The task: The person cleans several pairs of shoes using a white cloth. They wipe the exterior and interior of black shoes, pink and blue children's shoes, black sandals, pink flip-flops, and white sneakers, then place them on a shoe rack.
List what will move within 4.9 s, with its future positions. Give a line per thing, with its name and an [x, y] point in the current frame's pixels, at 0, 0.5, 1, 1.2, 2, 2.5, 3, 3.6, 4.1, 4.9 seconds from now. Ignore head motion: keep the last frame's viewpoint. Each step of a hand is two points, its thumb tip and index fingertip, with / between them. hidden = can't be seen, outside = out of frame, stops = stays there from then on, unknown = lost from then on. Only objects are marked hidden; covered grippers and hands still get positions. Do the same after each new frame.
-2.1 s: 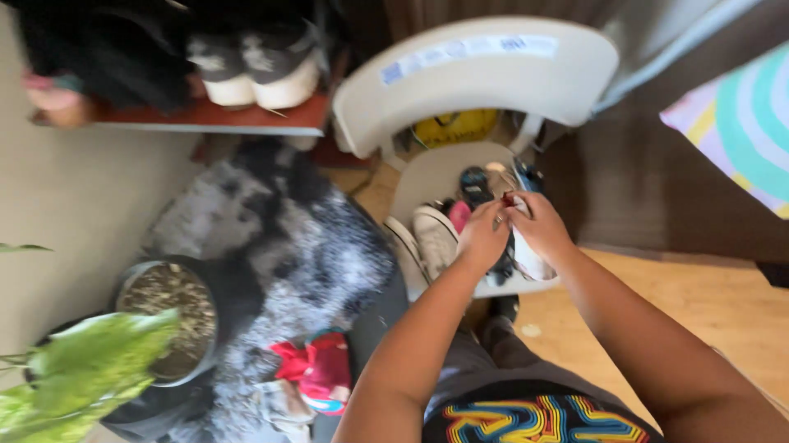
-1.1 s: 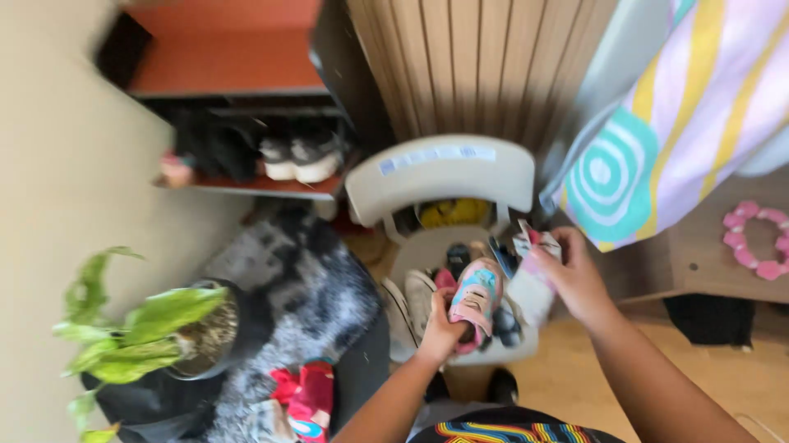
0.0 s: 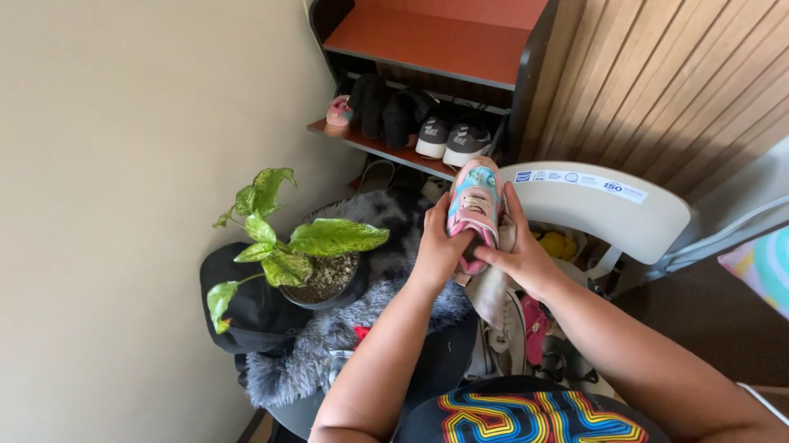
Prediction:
white cloth: [491, 290] [493, 241] [426, 184] [405, 186] [398, 191] [370, 157] [370, 167] [371, 164] [376, 176] [419, 207]
pink and blue child's shoe: [473, 212] [472, 159] [418, 107] [403, 114] [373, 132] [362, 108] [366, 102] [371, 100] [366, 102] [347, 104]
pink and blue child's shoe: [339, 114] [339, 114] [339, 114] [361, 107] [362, 106] [341, 99] [342, 103] [351, 93] [351, 102] [327, 90]
left hand: [474, 236]/[451, 196] [483, 202]/[445, 167] [402, 135]/[403, 113] [374, 115]/[367, 108] [364, 116]/[347, 114] [346, 116]/[325, 107] [351, 118]/[329, 115] [353, 114]/[336, 107] [358, 128]/[326, 117] [413, 152]/[414, 152]
right hand: [470, 254]/[505, 182] [476, 192]/[494, 146] [412, 133]/[436, 104] [393, 135]/[418, 113] [377, 164]/[387, 131] [365, 119]/[388, 108] [361, 130]/[373, 113] [365, 129]/[379, 116] [361, 143]/[366, 121] [409, 173]/[405, 141]

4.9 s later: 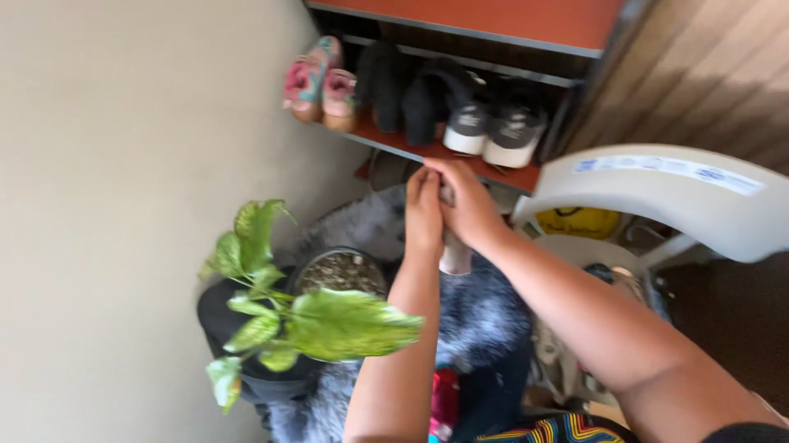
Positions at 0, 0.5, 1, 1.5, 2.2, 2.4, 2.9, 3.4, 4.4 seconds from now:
white cloth: [454, 250] [665, 301] [693, 385] [699, 405] outside outside outside outside outside
small black sandal: hidden [711, 396] [666, 366] [666, 374] outside outside outside hidden outside
left hand: [435, 172]/[432, 164] [685, 289]/[659, 265] [650, 348]/[647, 345] [643, 369]/[637, 364] [771, 343]/outside [714, 414]/[729, 359] outside outside outside
right hand: [434, 204]/[423, 161] [690, 258]/[685, 241] [656, 355]/[661, 338] [672, 375]/[668, 362] outside outside outside outside outside

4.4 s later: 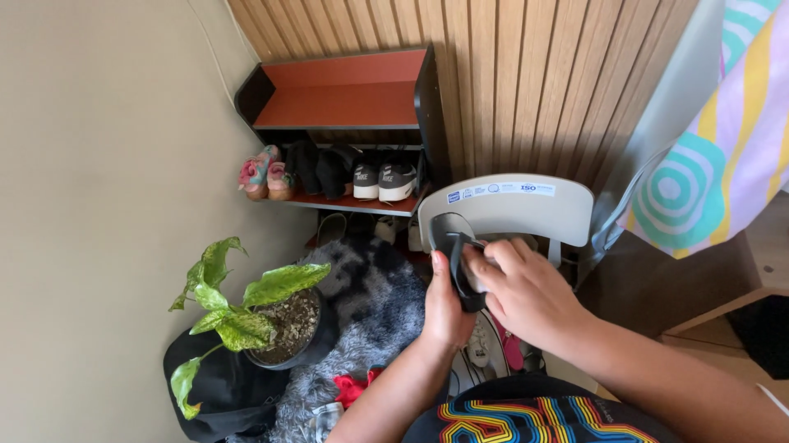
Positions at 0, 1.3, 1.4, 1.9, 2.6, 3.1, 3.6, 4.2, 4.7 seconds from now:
white cloth: [476, 271] [468, 272] [465, 272] [458, 270] [463, 267] [502, 304] [480, 263] [473, 285] [506, 285]
small black sandal: [457, 260] [429, 246] [437, 249] [426, 251] [434, 260] [425, 254] [442, 284] [435, 279] [465, 286]
left hand: [431, 239]/[467, 251] [406, 226]/[450, 236] [415, 242]/[453, 249] [413, 253]/[425, 222] [418, 246]/[449, 233] [422, 246]/[419, 225] [402, 257]/[466, 246] [399, 256]/[437, 251] [441, 268]/[471, 241]
right hand: [491, 278]/[474, 260] [479, 282]/[452, 272] [476, 275]/[450, 264] [471, 282]/[445, 258] [477, 269]/[455, 254] [479, 284]/[464, 267] [488, 264]/[470, 254] [477, 285]/[462, 282] [485, 266]/[478, 249]

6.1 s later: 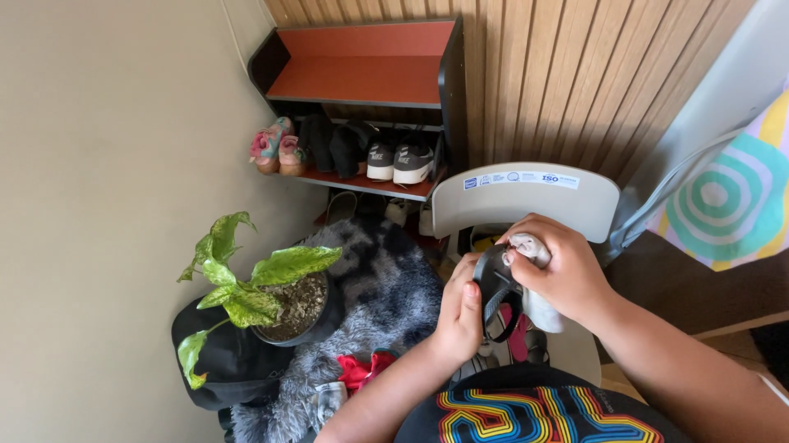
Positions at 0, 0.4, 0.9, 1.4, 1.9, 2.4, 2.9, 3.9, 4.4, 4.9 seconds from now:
white cloth: [535, 281] [534, 282] [536, 285] [534, 285] [522, 285] [519, 288] [524, 290] [484, 319] [552, 294] [555, 288]
small black sandal: [496, 289] [496, 288] [490, 294] [491, 292] [487, 295] [485, 294] [474, 283] [458, 267] [456, 281] [458, 242]
left hand: [464, 282]/[503, 274] [462, 278]/[503, 274] [455, 277]/[497, 265] [472, 284]/[500, 275] [464, 286]/[495, 276] [459, 288]/[489, 281] [445, 270]/[468, 252] [432, 259]/[470, 257] [433, 267]/[464, 261] [431, 238]/[461, 233]
right hand: [510, 257]/[503, 250] [510, 260]/[506, 250] [506, 260]/[498, 251] [497, 275]/[495, 259] [499, 264]/[487, 260] [496, 264]/[484, 259] [506, 261]/[501, 240] [487, 325]/[468, 295] [485, 306]/[467, 275] [491, 300]/[471, 282]

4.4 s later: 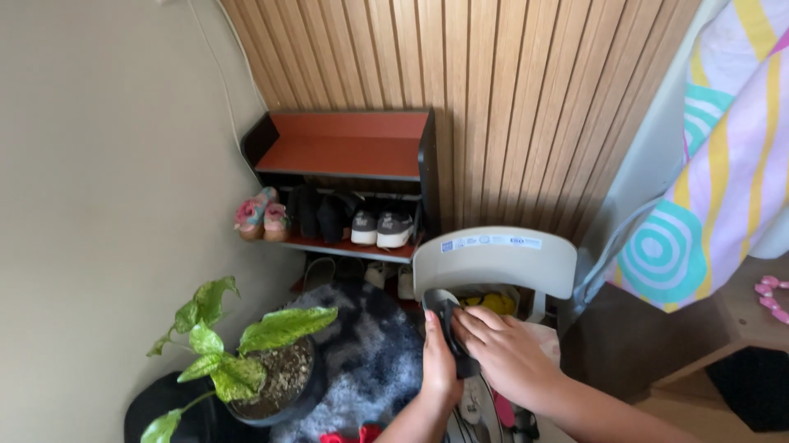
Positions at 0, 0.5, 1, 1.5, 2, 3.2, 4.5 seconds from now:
white cloth: [540, 340] [543, 332] [558, 303] [493, 297] [417, 239] [451, 250] outside
small black sandal: [449, 330] [451, 290] [506, 252] [462, 244] [390, 182] [399, 151] [399, 151]
small black sandal: [525, 425] [525, 425] [525, 425] [525, 425] hidden hidden [526, 398]
left hand: [425, 318]/[454, 312] [424, 288]/[451, 283] [472, 246]/[481, 240] [470, 265]/[434, 252] [402, 219]/[381, 202] [432, 208]/[421, 185] outside/[531, 430]
right hand: [478, 355]/[459, 324] [485, 348]/[465, 330] [527, 272]/[521, 257] [477, 262]/[481, 251] [408, 212]/[417, 199] [450, 229]/[458, 213] outside/[545, 414]

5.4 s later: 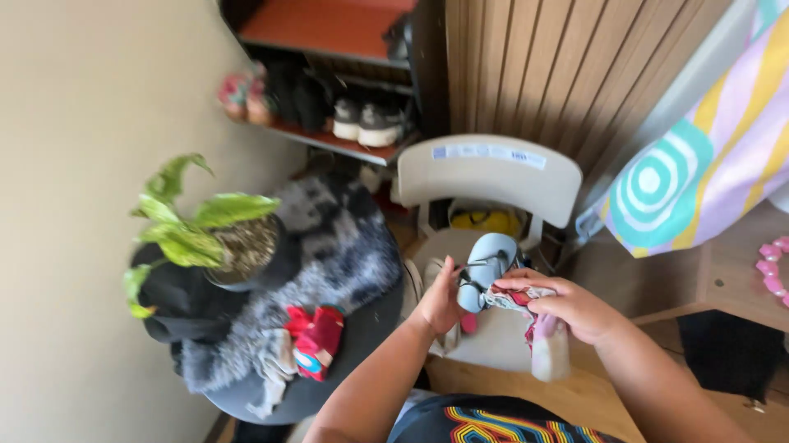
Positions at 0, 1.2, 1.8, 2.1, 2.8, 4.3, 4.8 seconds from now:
white cloth: [542, 330] [343, 171] [345, 145] [350, 147] [355, 154] [364, 189] [346, 209]
small black sandal: [486, 271] [335, 169] [374, 195] [372, 198] [371, 191] [347, 166] [316, 155]
left hand: [449, 255]/[475, 262] [338, 188]/[347, 169] [381, 214]/[364, 173] [379, 211]/[364, 173] [378, 205]/[373, 158] [323, 173]/[371, 165] [279, 160]/[334, 153]
right hand: [529, 310]/[499, 284] [354, 208]/[342, 197] [364, 147]/[352, 144] [364, 155]/[344, 141] [352, 158]/[338, 146] [363, 186]/[359, 188] [344, 220]/[341, 222]

